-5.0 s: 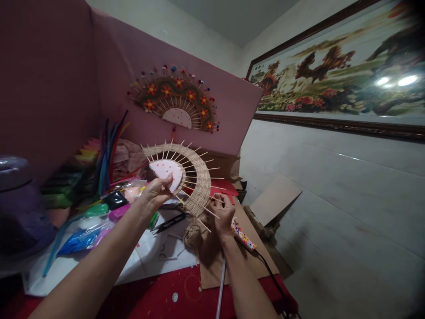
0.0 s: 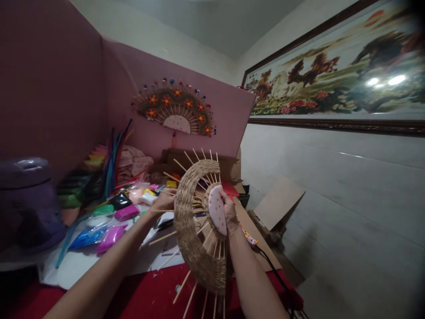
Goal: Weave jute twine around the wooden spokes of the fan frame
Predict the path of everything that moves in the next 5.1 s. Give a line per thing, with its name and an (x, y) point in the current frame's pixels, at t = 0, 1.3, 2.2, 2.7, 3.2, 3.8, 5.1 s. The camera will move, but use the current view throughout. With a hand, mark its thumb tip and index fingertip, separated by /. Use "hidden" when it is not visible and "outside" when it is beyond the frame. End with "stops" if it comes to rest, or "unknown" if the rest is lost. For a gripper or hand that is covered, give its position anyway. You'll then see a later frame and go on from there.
woven fan frame with wooden spokes: (202, 217) (191, 228) (193, 225) stops
right hand: (221, 188)/(215, 192) (207, 197)/(206, 204) (209, 194)/(211, 202) stops

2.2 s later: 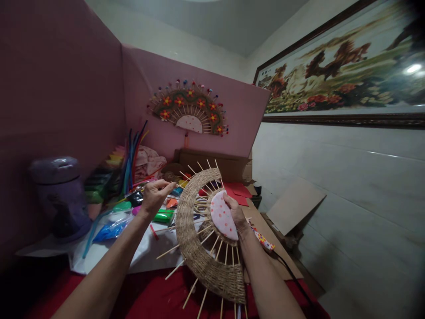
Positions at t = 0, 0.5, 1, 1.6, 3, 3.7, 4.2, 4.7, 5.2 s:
woven fan frame with wooden spokes: (207, 225) (207, 226) (208, 224) (207, 224) (209, 225) (209, 224) (210, 222) (212, 220) (212, 218)
left hand: (175, 186)/(176, 187) (172, 179)/(175, 186) (166, 175)/(177, 186) (161, 173)/(174, 186) (164, 175)/(178, 190) (168, 176)/(175, 187) (172, 177)/(176, 192) (165, 176)/(180, 192) (165, 177)/(181, 192)
right hand: (223, 194)/(225, 202) (224, 194)/(224, 202) (225, 194)/(223, 200) (224, 194)/(224, 201) (224, 195)/(224, 200) (225, 194)/(225, 200) (227, 193)/(224, 196) (229, 194)/(223, 194) (232, 193)/(226, 194)

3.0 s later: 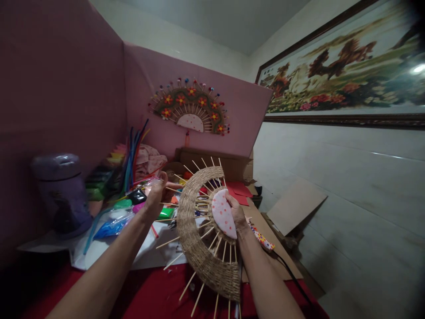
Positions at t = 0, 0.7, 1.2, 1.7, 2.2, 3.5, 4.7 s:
woven fan frame with wooden spokes: (209, 223) (209, 223) (210, 221) (212, 218) (212, 217) stops
left hand: (164, 173)/(179, 189) (169, 174)/(175, 186) (172, 176)/(177, 190) (165, 174)/(180, 190) (166, 175)/(181, 190) (178, 181)/(180, 190) (167, 177)/(167, 175)
right hand: (225, 194)/(225, 199) (225, 193)/(225, 199) (227, 192)/(224, 195) (229, 193)/(224, 193) (232, 192)/(226, 193) stops

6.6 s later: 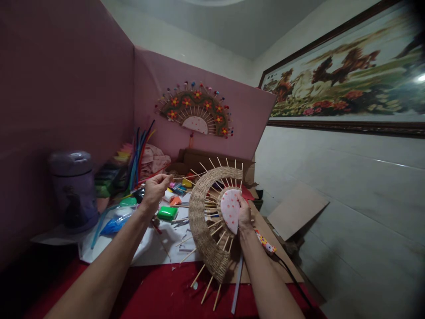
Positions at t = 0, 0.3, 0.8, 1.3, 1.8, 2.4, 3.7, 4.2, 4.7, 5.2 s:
woven fan frame with wooden spokes: (216, 214) (216, 214) (216, 214) (217, 213) (218, 212) (219, 213) (219, 211) (219, 211) (223, 209) (224, 207)
small jute twine bundle with loose strand: (154, 222) (155, 222) (166, 228) (166, 229) (165, 229) (161, 225) (163, 228) stops
left hand: (174, 176)/(171, 182) (174, 175)/(172, 181) (188, 190)/(184, 194) (191, 195)/(191, 197) (186, 190)/(185, 195) (180, 187)/(178, 191) (187, 193)/(187, 195) (189, 195)/(188, 198) (192, 194)/(191, 201) (189, 186)/(194, 200)

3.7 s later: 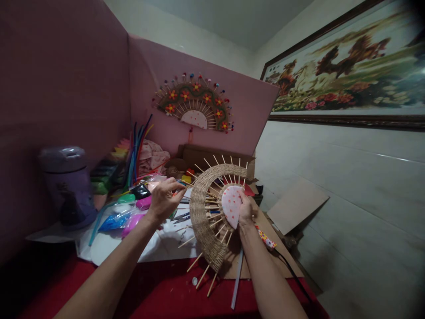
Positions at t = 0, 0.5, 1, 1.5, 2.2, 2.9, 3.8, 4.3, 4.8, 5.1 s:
woven fan frame with wooden spokes: (218, 207) (219, 207) (222, 205) (224, 203) (225, 200) (224, 199) (227, 196) (230, 194) stops
small jute twine bundle with loose strand: (161, 225) (162, 225) (163, 225) (164, 226) (167, 226) hidden hidden (171, 225) stops
left hand: (185, 189)/(186, 192) (188, 192)/(187, 194) (191, 191)/(190, 197) (187, 182)/(193, 196) (190, 186)/(194, 197) (193, 198)/(194, 200) (195, 198)/(195, 203) (187, 186)/(191, 207) (191, 189)/(201, 202) (193, 191)/(201, 201)
right hand: (240, 189)/(234, 189) (240, 189)/(233, 189) (243, 189)/(235, 189) (245, 190)/(236, 189) (248, 191)/(241, 190) (249, 191)/(245, 193) (251, 193)/(244, 191) (252, 194)/(244, 191) unknown

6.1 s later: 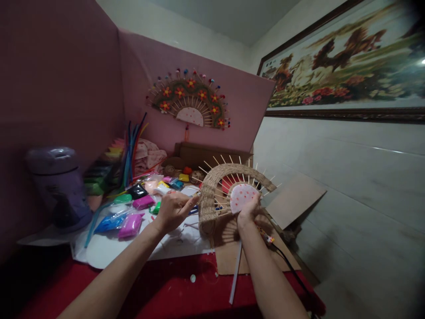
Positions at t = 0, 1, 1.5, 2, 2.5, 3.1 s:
woven fan frame with wooden spokes: (232, 187) (235, 186) (236, 185) (236, 182) (236, 178) (241, 177)
left hand: (196, 198)/(183, 214) (191, 193)/(200, 207) (193, 192)/(202, 204) (197, 194)/(203, 202) (192, 189)/(195, 203) (191, 190)/(190, 201)

